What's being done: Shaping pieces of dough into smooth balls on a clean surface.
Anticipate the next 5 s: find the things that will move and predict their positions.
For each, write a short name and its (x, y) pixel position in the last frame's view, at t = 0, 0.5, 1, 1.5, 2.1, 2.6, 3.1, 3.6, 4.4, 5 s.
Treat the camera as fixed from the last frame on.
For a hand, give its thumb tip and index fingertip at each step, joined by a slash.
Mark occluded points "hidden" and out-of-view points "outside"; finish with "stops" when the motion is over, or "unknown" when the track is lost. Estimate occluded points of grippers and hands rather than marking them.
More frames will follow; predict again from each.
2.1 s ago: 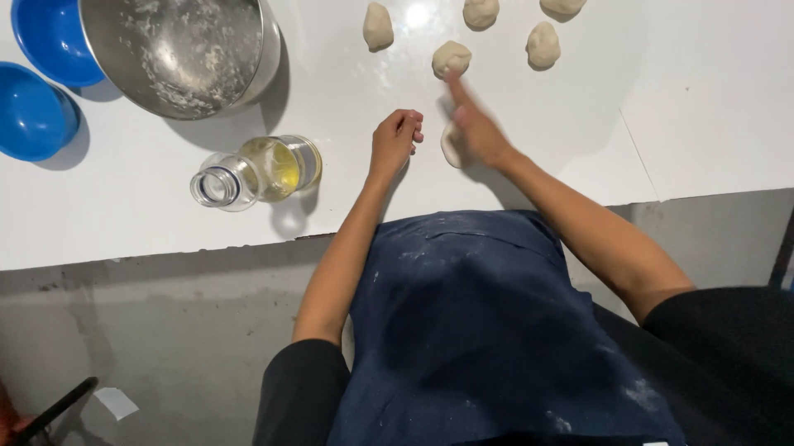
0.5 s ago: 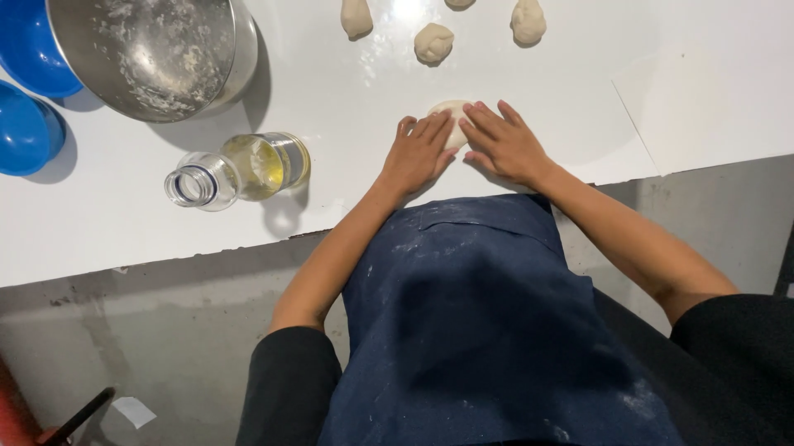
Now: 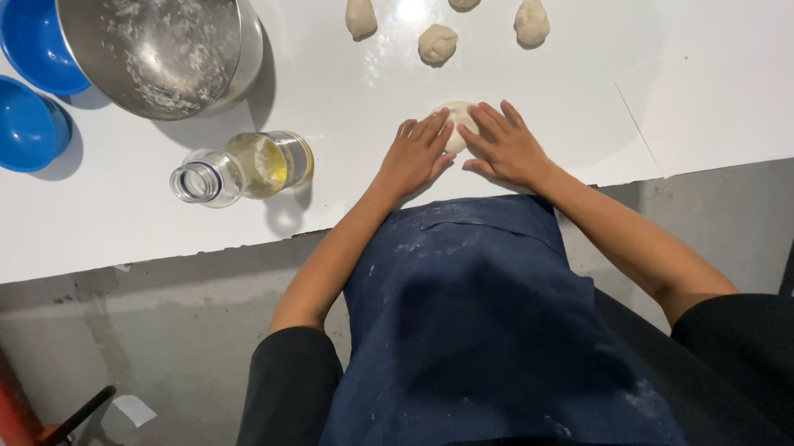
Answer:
left hand: (453, 158)/(450, 122) (456, 164)/(458, 127) (455, 149)/(450, 114) (451, 148)/(455, 120) (450, 145)/(455, 117) (449, 145)/(456, 117) (451, 165)/(458, 133) (389, 134)/(387, 122) (384, 137)/(388, 138) (383, 138)/(390, 140)
right hand: (465, 168)/(461, 126) (467, 158)/(470, 109) (465, 170)/(461, 126) (467, 160)/(463, 121) (462, 167)/(459, 126) (462, 167)/(465, 121) (470, 163)/(466, 126) (437, 143)/(428, 111) (438, 163)/(431, 117) (439, 144)/(450, 87)

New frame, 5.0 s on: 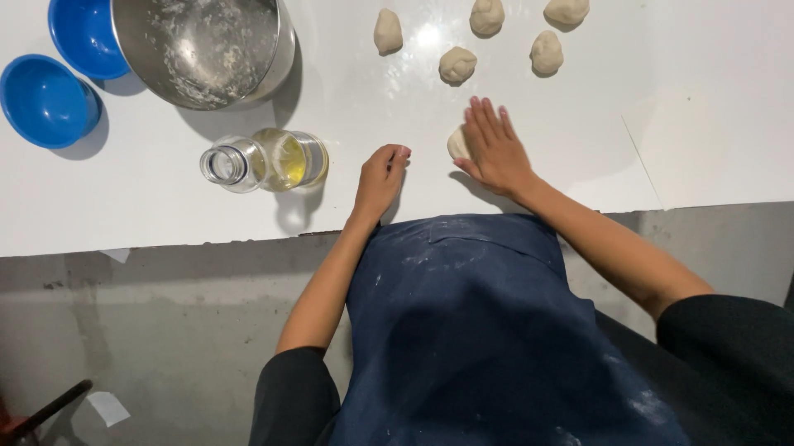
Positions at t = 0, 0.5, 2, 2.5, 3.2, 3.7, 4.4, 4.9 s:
pale dough ball: (463, 146) hidden (465, 149) (469, 142) (476, 134) (477, 130) (472, 124) (467, 120)
left hand: (403, 149)/(408, 153) (399, 147)/(405, 152) (394, 145)/(404, 155) (394, 145)/(404, 155) (393, 146)/(404, 157) (395, 147)/(405, 157) (413, 154)/(418, 165) (404, 161)/(412, 171)
right hand: (455, 161)/(470, 109) (450, 142)/(454, 104) (467, 174)/(451, 147) (451, 174)/(442, 155) (464, 143)/(471, 113) (471, 140)/(472, 114) (460, 134)/(469, 105) (457, 133)/(472, 100)

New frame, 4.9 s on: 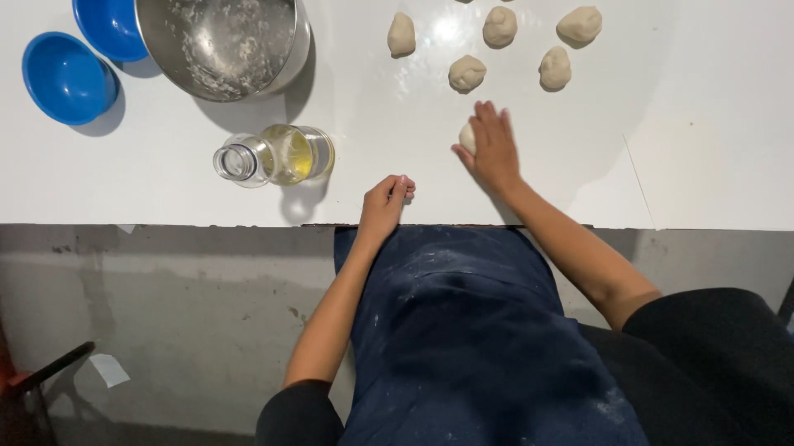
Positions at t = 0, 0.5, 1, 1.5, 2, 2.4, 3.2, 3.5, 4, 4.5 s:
pale dough ball: (470, 139) (471, 149) (475, 145) (480, 153) stops
left hand: (405, 178)/(413, 186) (414, 173)/(420, 184) (414, 175)/(419, 186) (468, 175)/(479, 146) (471, 177)/(479, 156) (471, 174)/(485, 129) (465, 163)/(474, 137) (460, 156)/(470, 138) (474, 162)/(471, 143) (475, 158)/(470, 144)
right hand: (459, 151)/(476, 120) (461, 170)/(451, 149) (468, 174)/(466, 145) (489, 173)/(492, 147) (486, 169)/(489, 147) (492, 163)/(496, 142) (500, 160)/(488, 139) (503, 155)/(488, 135) (496, 160)/(491, 140) (482, 163)/(489, 142)

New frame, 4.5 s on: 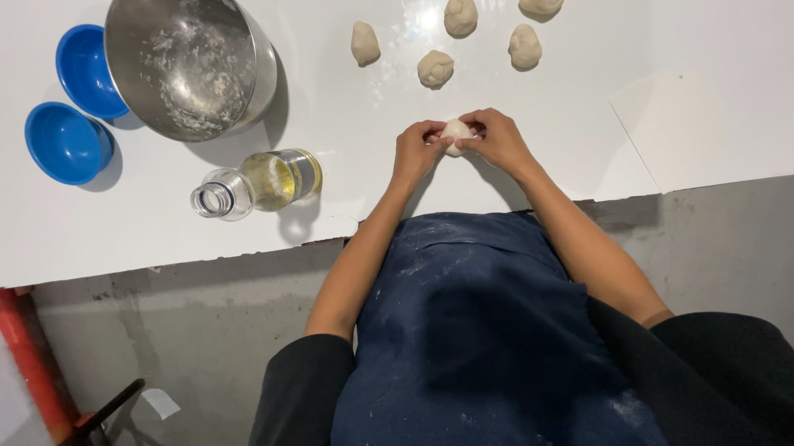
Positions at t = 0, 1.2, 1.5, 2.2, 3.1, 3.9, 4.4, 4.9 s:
left hand: (450, 140)/(445, 127) (449, 138)/(443, 127) (452, 142)/(442, 117) (450, 132)/(450, 124) (448, 128)/(446, 127) (459, 168)/(448, 120) (443, 161)/(441, 128) (453, 163)/(447, 124)
right hand: (457, 146)/(462, 122) (452, 144)/(460, 125) (462, 143)/(463, 120) (458, 132)/(463, 122) (460, 130)/(465, 127) (469, 155)/(473, 113) (465, 163)/(449, 122) (461, 163)/(457, 123)

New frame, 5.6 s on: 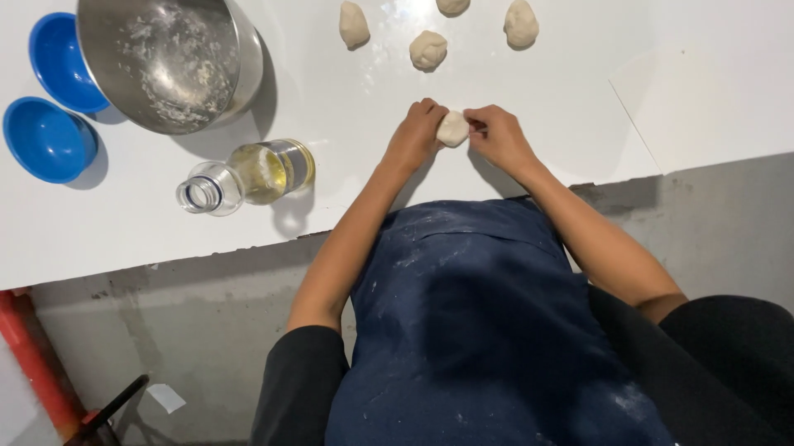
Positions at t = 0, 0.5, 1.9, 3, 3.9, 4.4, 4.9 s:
left hand: (443, 145)/(447, 114) (434, 143)/(436, 127) (446, 158)/(440, 122) (422, 144)/(419, 127) (390, 163)/(392, 162) stops
right hand: (472, 138)/(464, 117) (465, 144)/(462, 121) (469, 141)/(458, 104) (458, 139)/(456, 102) (444, 148)/(440, 136) (454, 158)/(445, 145) (453, 135)/(451, 116)

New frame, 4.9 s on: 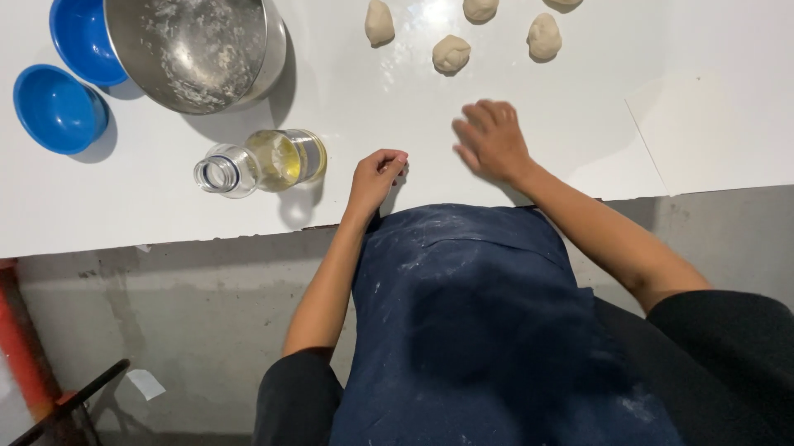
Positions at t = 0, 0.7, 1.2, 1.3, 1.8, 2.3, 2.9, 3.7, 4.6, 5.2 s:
left hand: (404, 157)/(406, 158) (405, 158)/(408, 159) (423, 163)/(422, 156) (452, 168)/(443, 140) (488, 151)/(485, 113) (485, 156)/(481, 115) (479, 159)/(480, 117) (483, 157)/(480, 112) (466, 143)/(470, 136) (467, 137)/(470, 131)
right hand: (469, 136)/(470, 117) (472, 147)/(469, 131) (518, 141)/(521, 108) (527, 136)/(518, 107) (498, 144)/(502, 121) (501, 143)/(502, 120) (506, 132)/(497, 111) (516, 129)/(504, 122) (502, 151)/(495, 141) (516, 138)/(499, 134)

